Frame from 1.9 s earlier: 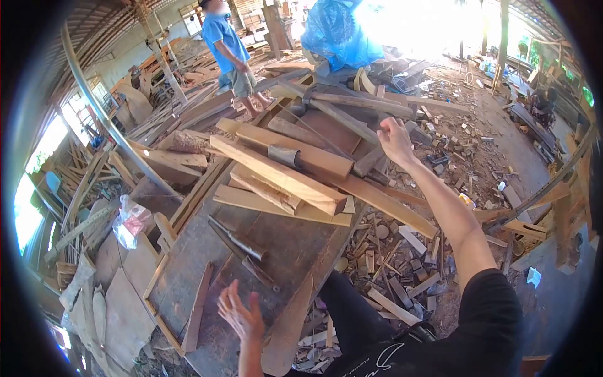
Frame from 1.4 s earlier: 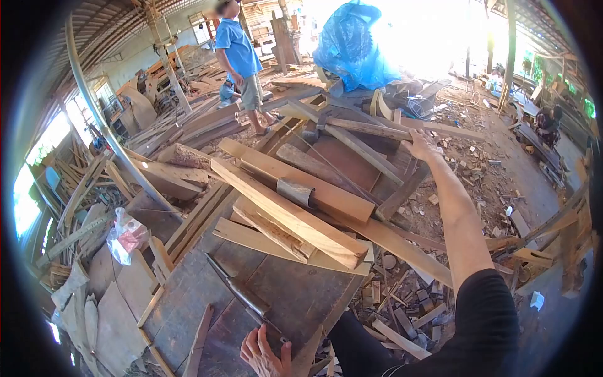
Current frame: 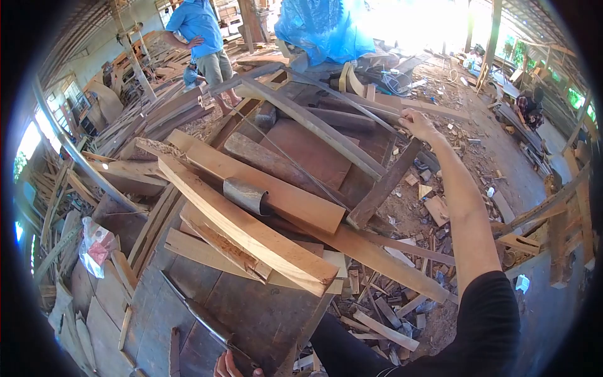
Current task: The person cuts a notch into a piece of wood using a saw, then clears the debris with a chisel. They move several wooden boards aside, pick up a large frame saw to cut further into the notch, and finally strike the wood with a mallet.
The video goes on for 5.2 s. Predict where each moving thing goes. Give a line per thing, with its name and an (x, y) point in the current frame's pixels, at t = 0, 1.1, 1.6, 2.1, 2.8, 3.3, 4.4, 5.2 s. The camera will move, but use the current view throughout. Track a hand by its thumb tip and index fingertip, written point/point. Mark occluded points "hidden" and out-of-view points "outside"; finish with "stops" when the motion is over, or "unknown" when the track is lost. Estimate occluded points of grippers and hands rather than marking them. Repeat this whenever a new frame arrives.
large wooden frame saw: (316, 127) (301, 122) (293, 38) (293, 178) (229, 373) (210, 358) (162, 271) (186, 332)
left hand: (261, 365)/(230, 352) (245, 329)/(201, 312) (239, 330)/(199, 313) outside outside outside outside outside
right hand: (399, 121)/(401, 115) (382, 156)/(385, 143) (357, 55)/(370, 71) outside/(465, 358) outside outside (324, 374)/(322, 376) outside

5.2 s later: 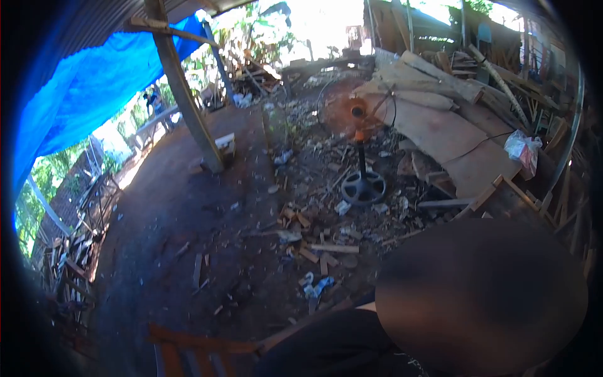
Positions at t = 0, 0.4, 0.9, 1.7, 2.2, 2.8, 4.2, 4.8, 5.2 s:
large wooden frame saw: (555, 280) (548, 295) (549, 298) (554, 283) (560, 271) (560, 264) (566, 227) (560, 220) (561, 221)
short reddish-brown wood strip: (509, 239) (509, 239) (509, 239) (512, 242) (507, 238) (505, 239) (532, 217) stops
left hand: (522, 361)/(540, 322) (524, 354)/(542, 308) (511, 312)/(502, 317) (511, 255)/(517, 237) (509, 252)/(514, 231) (510, 250)/(513, 232) (540, 209)/(537, 207) stops
right hand: (473, 351)/(477, 352) outside (489, 346)/(491, 346) outside (493, 318)/(490, 312) (499, 311)/(495, 309) (542, 284)/(537, 287) (538, 271)/(530, 279) (540, 268)/(533, 275)

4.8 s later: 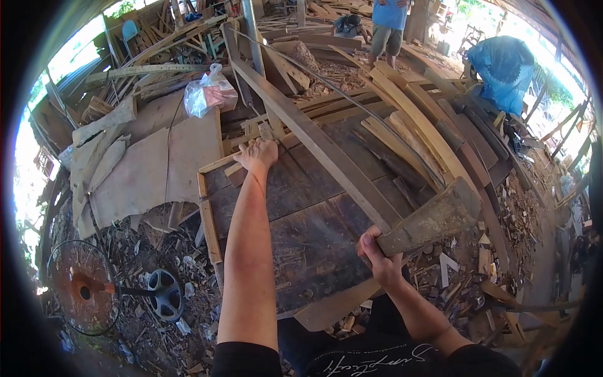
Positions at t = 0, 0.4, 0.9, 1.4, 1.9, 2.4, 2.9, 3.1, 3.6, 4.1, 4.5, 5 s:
large wooden frame saw: (316, 141) (319, 137) (322, 149) (321, 148) (297, 130) (282, 126) (287, 119) (309, 136) (302, 138) (281, 117) (287, 127) (299, 134)
right hand: (365, 236)/(366, 248) (363, 230)/(364, 241) (361, 244)/(365, 254) (354, 235)/(357, 251) (329, 217)/(335, 225) (325, 216)/(330, 221) (325, 205)/(329, 211) (351, 241)/(357, 248) (346, 240)/(354, 249) (328, 211)/(337, 223) (332, 236)/(343, 245) (343, 241)/(352, 248)

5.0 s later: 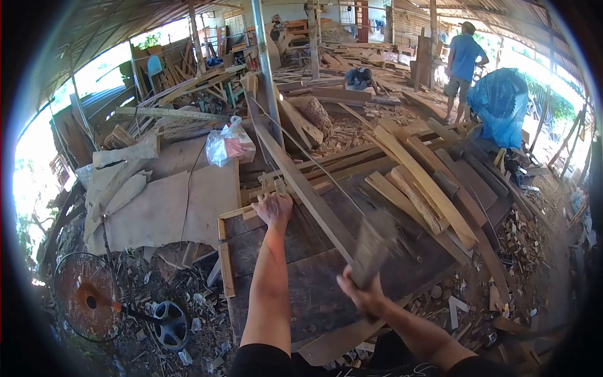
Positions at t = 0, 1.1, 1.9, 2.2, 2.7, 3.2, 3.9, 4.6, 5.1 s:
large wooden frame saw: (306, 193) (300, 196) (310, 191) (293, 177) (291, 179) (290, 186) (310, 190) (293, 175) (313, 189)
right hand: (340, 279)/(348, 286) (336, 280)/(340, 283) (340, 281)/(345, 285) (328, 262)/(335, 268) (324, 256)/(331, 262) (321, 258)/(328, 264) (345, 291)/(351, 293) (316, 248)/(322, 254) (342, 281)/(346, 285)

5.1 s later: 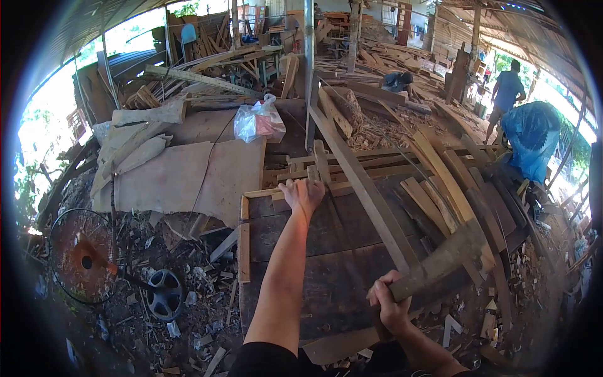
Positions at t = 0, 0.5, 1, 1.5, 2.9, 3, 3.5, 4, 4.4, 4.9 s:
large wooden frame saw: (363, 184) (363, 195) (364, 209) (362, 184) (384, 206) (389, 207) (376, 199) (366, 175) (381, 193) (384, 194)
right hand: (376, 284)/(379, 290) (372, 289)/(374, 296) (375, 291)/(377, 303) (366, 262)/(370, 270) (398, 293)/(398, 299) (399, 292)/(401, 298) (387, 283)/(390, 288) (372, 247)/(377, 256) (386, 268)/(389, 277) (395, 275)/(398, 280)

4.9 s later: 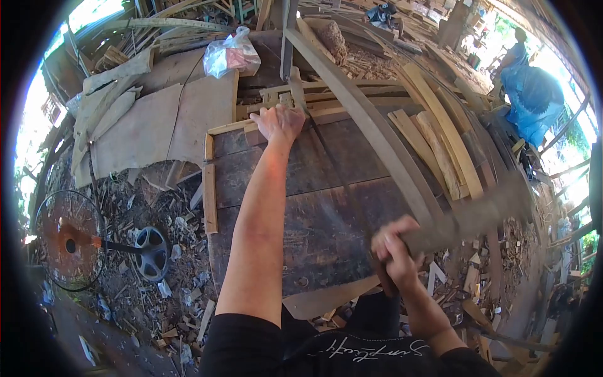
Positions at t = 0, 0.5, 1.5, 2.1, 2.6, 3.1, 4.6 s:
large wooden frame saw: (369, 123) (365, 124) (384, 124) (360, 127) (349, 97) (374, 101) (380, 177)
short reddish-brown wood strip: (295, 123) (294, 123) (298, 120) (295, 121) (296, 117) (298, 120) (304, 161)
left hand: (291, 112)/(283, 117) (292, 112)/(283, 116) (294, 108)/(280, 110) (294, 105)/(279, 111) (295, 106)/(281, 113) (295, 105)/(281, 110) (301, 151)/(289, 159)
right hand: (382, 226)/(386, 232) (387, 242)/(389, 248) (400, 238)/(404, 241) (383, 246)/(386, 252) (365, 201)/(371, 209) (384, 199)/(389, 207) (393, 296)/(394, 298)

